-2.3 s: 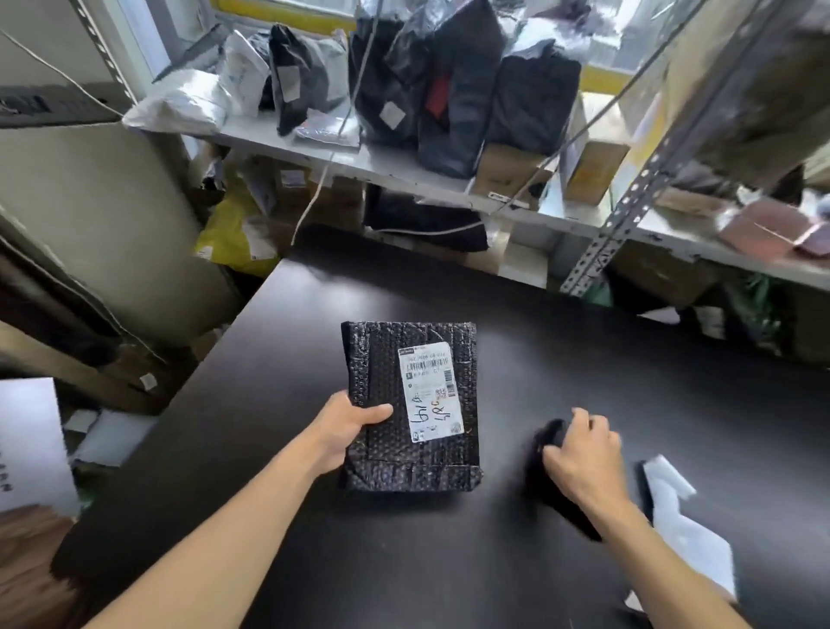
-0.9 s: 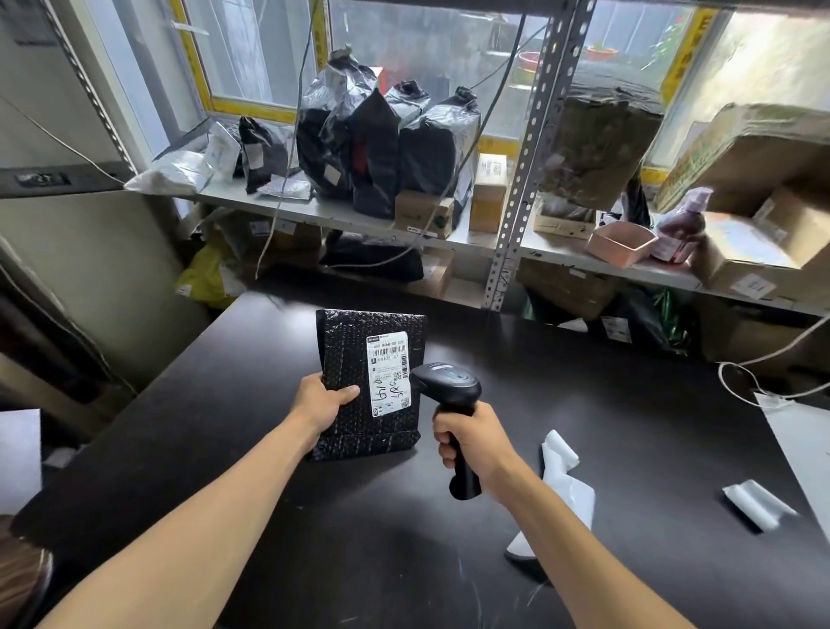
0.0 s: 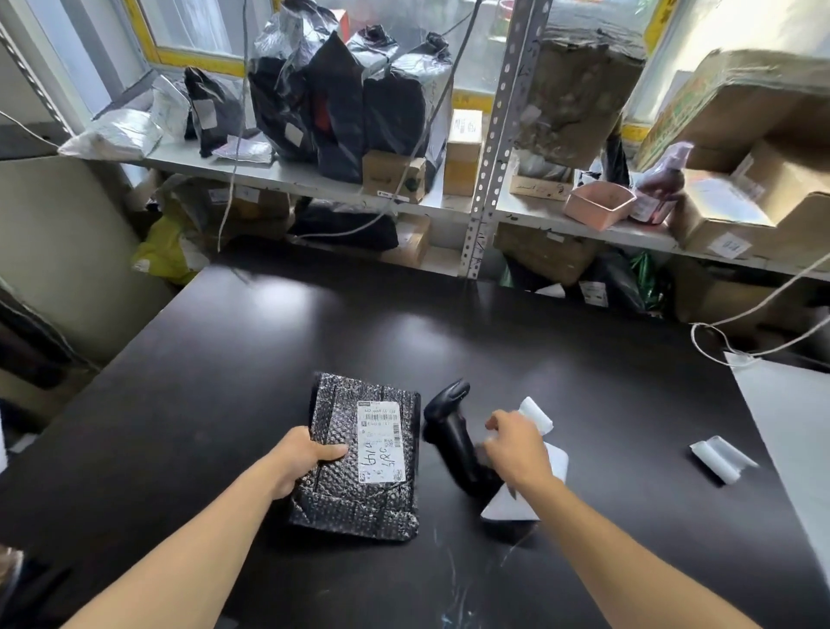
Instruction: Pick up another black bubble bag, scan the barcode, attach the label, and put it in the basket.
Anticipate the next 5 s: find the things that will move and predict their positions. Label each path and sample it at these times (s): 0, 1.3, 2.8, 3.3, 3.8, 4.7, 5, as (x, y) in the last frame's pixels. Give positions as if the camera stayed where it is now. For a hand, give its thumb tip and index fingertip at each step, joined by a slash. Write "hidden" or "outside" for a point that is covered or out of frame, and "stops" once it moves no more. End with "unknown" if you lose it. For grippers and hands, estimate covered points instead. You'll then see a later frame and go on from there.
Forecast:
white label backing strip: (538, 467) (498, 453) (475, 448) (487, 423) (473, 452) stops
left hand: (348, 455)/(342, 451) (497, 479)/(506, 474) (447, 464)/(437, 467) (451, 441)/(450, 439) (448, 444)/(454, 426) (448, 413)/(453, 411) (451, 417)/(456, 411)
right hand: (496, 437)/(491, 424) (524, 403)/(515, 400) (457, 498)/(454, 476) (463, 450)/(462, 446) (495, 413)/(505, 427) (451, 415)/(449, 421) (459, 417)/(455, 428)

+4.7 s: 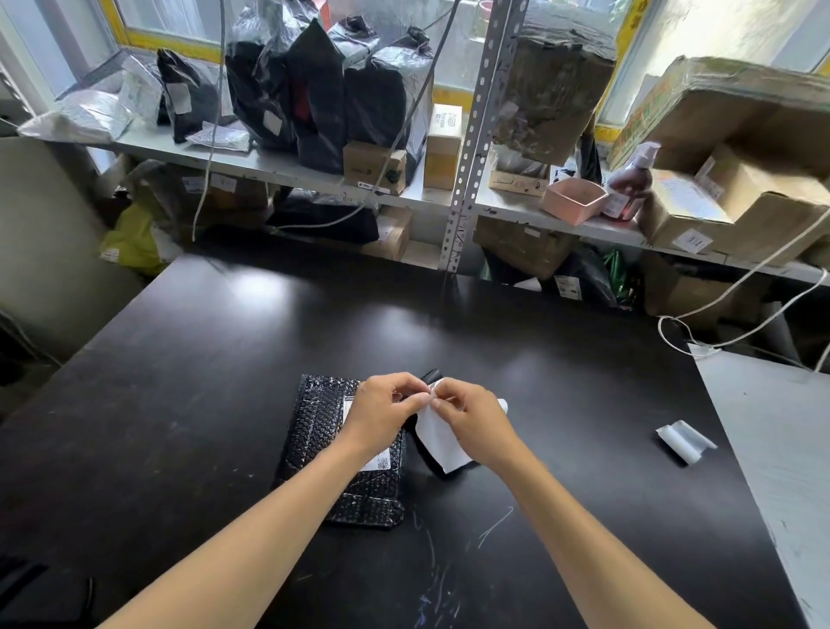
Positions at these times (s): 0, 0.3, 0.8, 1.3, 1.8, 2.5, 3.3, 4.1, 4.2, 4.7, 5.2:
black bubble bag: (340, 447) (340, 447) (340, 447) (340, 447) (340, 447) (340, 447) (272, 406) outside outside outside outside
white label backing strip: (444, 434) (448, 436) (458, 427) (457, 444) (466, 429) (466, 429) (466, 429) (466, 429) hidden hidden hidden
small white printed label sticker: hidden hidden (415, 396) (390, 428) (364, 460) (359, 471) (302, 437) outside outside outside outside
left hand: (429, 398)/(433, 396) (431, 401)/(436, 395) (397, 389)/(401, 394) (416, 402)/(414, 404) (353, 454)/(352, 448) (346, 460)/(296, 438) (246, 424)/(257, 404) outside outside outside outside
right hand: (431, 399)/(430, 405) (439, 402)/(435, 412) (472, 416)/(471, 430) (419, 388)/(415, 411) (381, 454)/(384, 468) (366, 470)/(391, 473) (299, 435)/(311, 432) outside outside outside outside

